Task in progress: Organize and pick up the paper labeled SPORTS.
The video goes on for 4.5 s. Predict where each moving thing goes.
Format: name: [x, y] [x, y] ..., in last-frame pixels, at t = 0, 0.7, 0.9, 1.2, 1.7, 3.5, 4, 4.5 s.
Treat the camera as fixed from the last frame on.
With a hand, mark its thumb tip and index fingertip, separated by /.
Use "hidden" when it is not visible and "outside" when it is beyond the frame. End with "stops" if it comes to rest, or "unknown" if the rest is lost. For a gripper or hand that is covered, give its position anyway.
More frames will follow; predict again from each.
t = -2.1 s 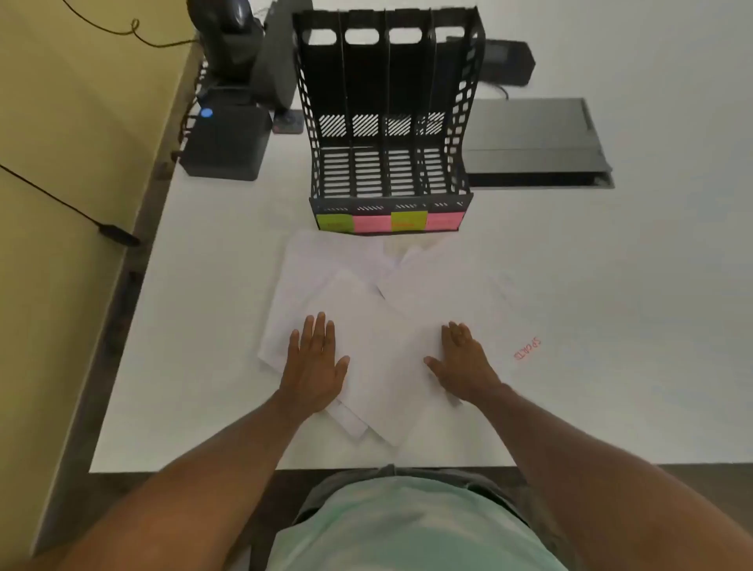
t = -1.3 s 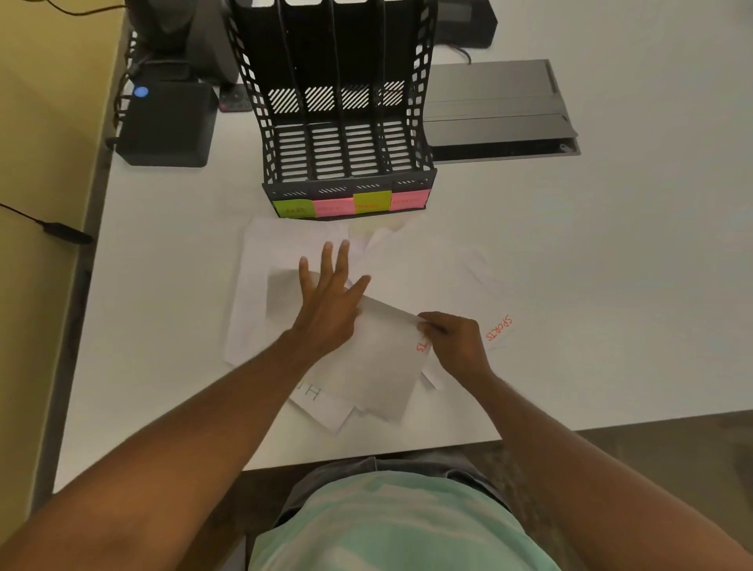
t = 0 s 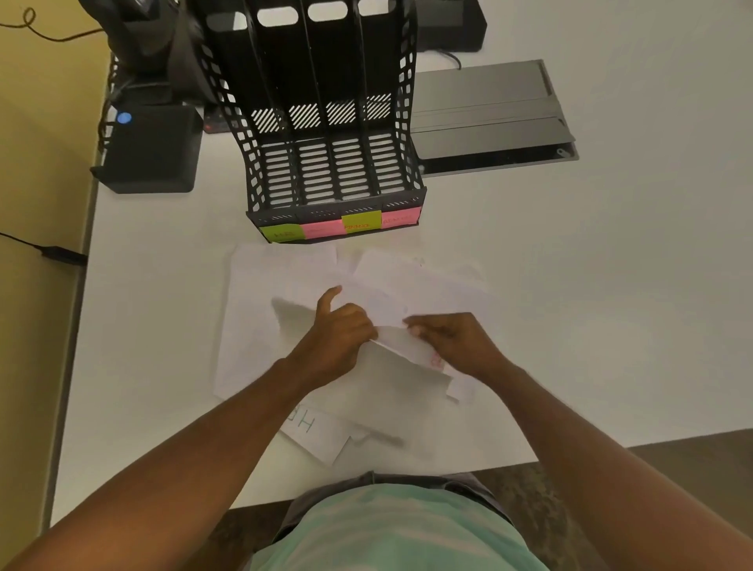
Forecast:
white papers labeled SPORTS: [367, 363] [334, 286] [357, 299] [389, 346] [379, 359] hidden [305, 363] [310, 355]
left hand: [359, 341]/[371, 336] [294, 288]/[290, 273] [319, 305]/[315, 287] [336, 342]/[339, 337] [329, 343]/[328, 336] unknown
right hand: [427, 323]/[413, 317] [447, 292]/[419, 301] [406, 310]/[424, 289] [433, 335]/[434, 332] [428, 364]/[421, 355] [406, 337]/[416, 320] [469, 315]/[481, 291] [382, 357]/[375, 350]

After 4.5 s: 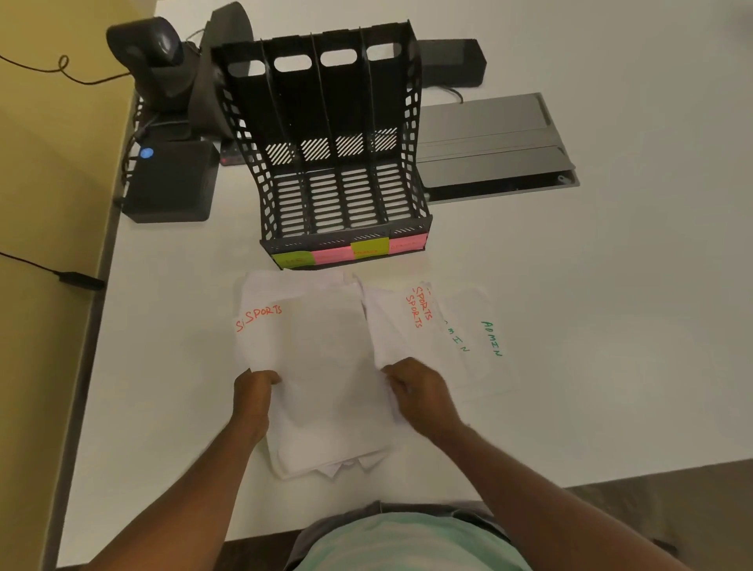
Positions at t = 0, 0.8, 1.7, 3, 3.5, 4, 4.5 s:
white papers labeled SPORTS: [320, 379] [323, 383] [330, 374] [367, 375] [381, 377] [390, 365] [379, 372]
left hand: [277, 382]/[277, 369] [275, 381]/[276, 371] [293, 372]/[292, 357] [316, 344]/[316, 343] [308, 336]/[312, 352] [310, 340]/[309, 333] [318, 355]/[321, 346]
right hand: [391, 382]/[384, 375] [412, 311]/[433, 296] [453, 240]/[444, 229] [396, 311]/[410, 301] [422, 336]/[423, 333] [444, 329]/[445, 327] [421, 347]/[422, 331]

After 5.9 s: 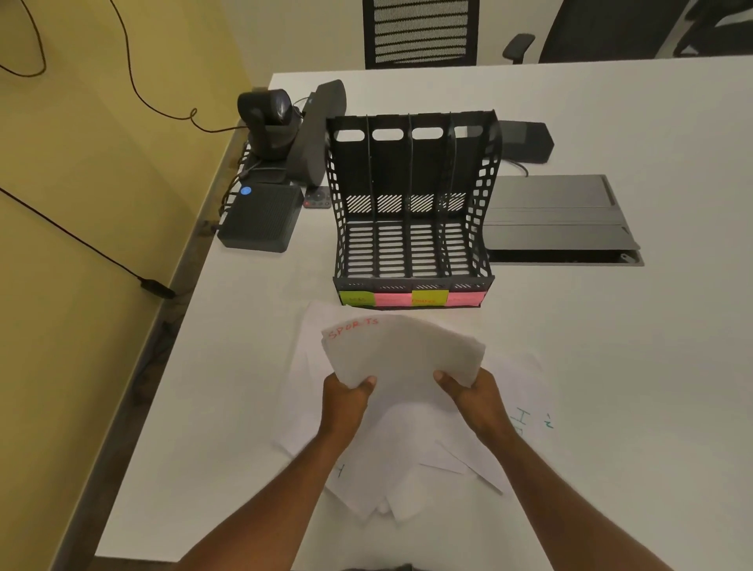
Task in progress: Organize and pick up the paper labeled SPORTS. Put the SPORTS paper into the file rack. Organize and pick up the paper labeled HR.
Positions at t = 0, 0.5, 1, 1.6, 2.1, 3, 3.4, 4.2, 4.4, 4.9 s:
white papers labeled SPORTS: [404, 353] [391, 196] [387, 184] [389, 209] [380, 223] stops
white papers labeled HR: [388, 430] [388, 430] [388, 430] [388, 430] [375, 388] [397, 381] [407, 394] [412, 394] [423, 394] [421, 389]
left hand: [374, 376]/[368, 360] [285, 265]/[265, 277] [388, 195]/[401, 204] [379, 252]/[383, 251] [329, 459]/[300, 452] [309, 409]/[303, 419] [325, 365]/[310, 372] [374, 312]/[366, 294] [365, 342]/[361, 333] [365, 365]/[365, 378]
right hand: [437, 370]/[441, 361] [429, 252]/[425, 243] [400, 243]/[406, 228] [439, 278]/[432, 276] [443, 396]/[454, 382] [478, 399]/[481, 405] [492, 418]/[490, 414] [440, 363]/[445, 353] [456, 372]/[461, 368] [460, 379]/[467, 374]

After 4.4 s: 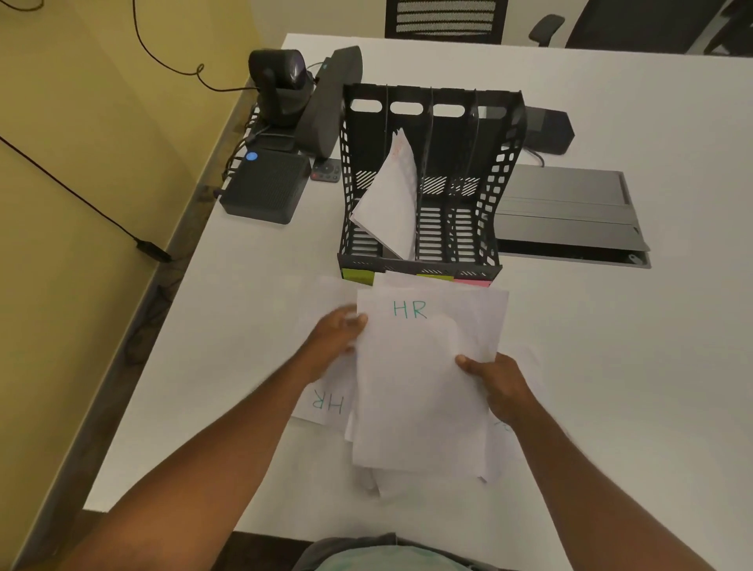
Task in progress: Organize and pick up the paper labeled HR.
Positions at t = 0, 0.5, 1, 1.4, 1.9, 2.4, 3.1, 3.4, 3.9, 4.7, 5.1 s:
white papers labeled HR: [424, 379] [421, 374] [438, 382] [426, 382] [408, 392] [337, 402] [397, 384] [391, 391] [421, 291] [368, 298] [379, 329]
left hand: [367, 323]/[362, 313] [365, 345]/[364, 358] [359, 363]/[361, 331] [358, 367]/[358, 338] [352, 357]/[351, 349] [313, 382]/[321, 360] [402, 366]/[390, 310] [403, 360]/[394, 366] [375, 290]/[371, 279] [335, 307]/[327, 293] [359, 302]/[342, 249]
right hand: [455, 360]/[460, 356] [458, 366]/[465, 363] [492, 366]/[492, 362] [494, 366]/[486, 374] [447, 392]/[458, 371] [516, 413]/[533, 411] [454, 406]/[440, 393] [452, 412]/[450, 396] [488, 361]/[487, 355] [383, 409]/[380, 407] [447, 326]/[439, 325]

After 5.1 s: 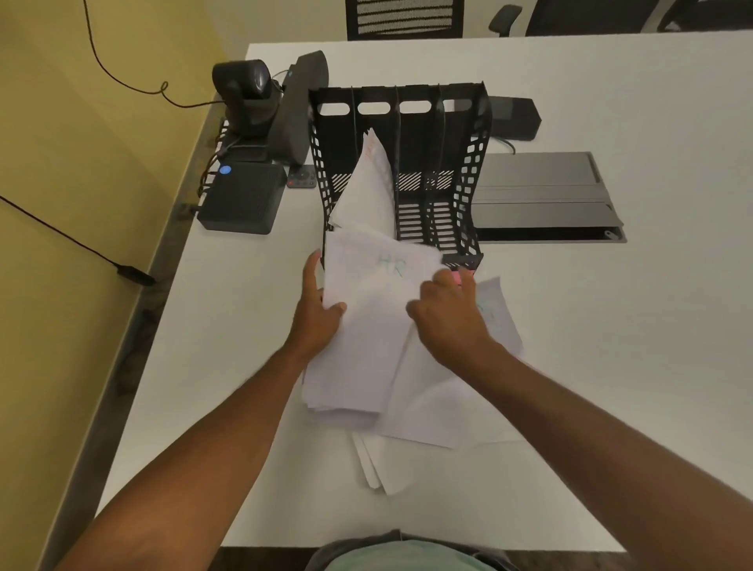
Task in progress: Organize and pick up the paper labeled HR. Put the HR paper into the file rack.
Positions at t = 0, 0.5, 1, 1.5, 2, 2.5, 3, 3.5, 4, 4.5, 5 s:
white papers labeled HR: [367, 327] [411, 352] [407, 347] [413, 298] [398, 330] [369, 308] [408, 137] [319, 144] [312, 162] [333, 162] [328, 189]
left hand: [346, 304]/[323, 253] [358, 310]/[369, 304] [360, 333]/[335, 295] [361, 314]/[351, 291] [362, 355]/[355, 327] [335, 300]/[331, 271] [367, 234]/[367, 223] [394, 280]/[395, 260] [334, 198]/[320, 183] [345, 206]/[335, 195] [335, 251]/[335, 232]
right hand: [434, 318]/[427, 317] [366, 324]/[352, 299] [441, 314]/[456, 302] [454, 308]/[462, 290] [431, 351]/[433, 318] [419, 320]/[406, 312] [441, 178]/[437, 185] [363, 195]/[364, 179] [349, 224]/[352, 212] [339, 228]/[337, 224] [408, 287]/[401, 280]

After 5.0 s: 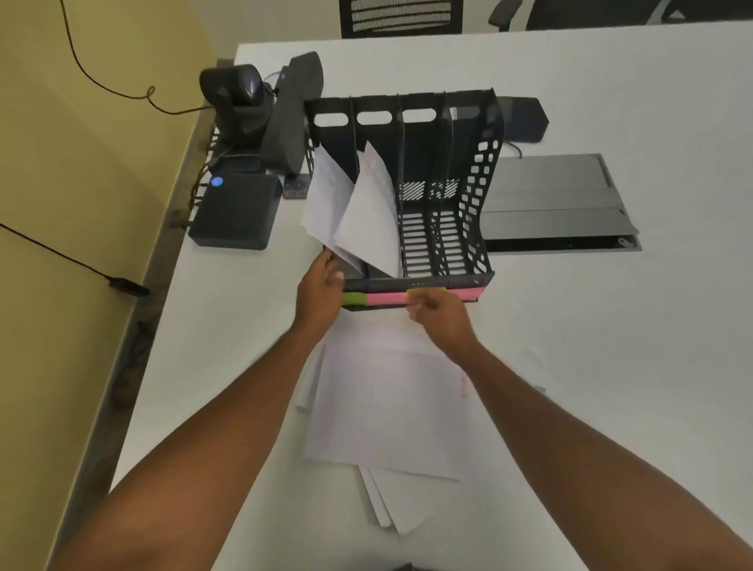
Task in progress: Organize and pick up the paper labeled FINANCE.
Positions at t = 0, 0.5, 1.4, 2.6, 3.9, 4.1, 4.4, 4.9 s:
white papers labeled FINANCE: [391, 410] [397, 414] [405, 428] [379, 458] [386, 412] [388, 417] [392, 432] [396, 416]
left hand: [337, 276]/[336, 254] [329, 422]/[318, 397] [371, 402]/[346, 351] [346, 412]/[352, 410] [376, 397]/[364, 363] [369, 410]/[376, 396] [373, 412]/[370, 406] [376, 405]/[377, 388]
right hand: [416, 312]/[408, 304] [483, 420]/[489, 406] [468, 412]/[460, 403] [516, 397]/[512, 366] [420, 393]/[406, 384] [411, 382]/[405, 375] [430, 371]/[444, 352] [434, 360]/[422, 351]

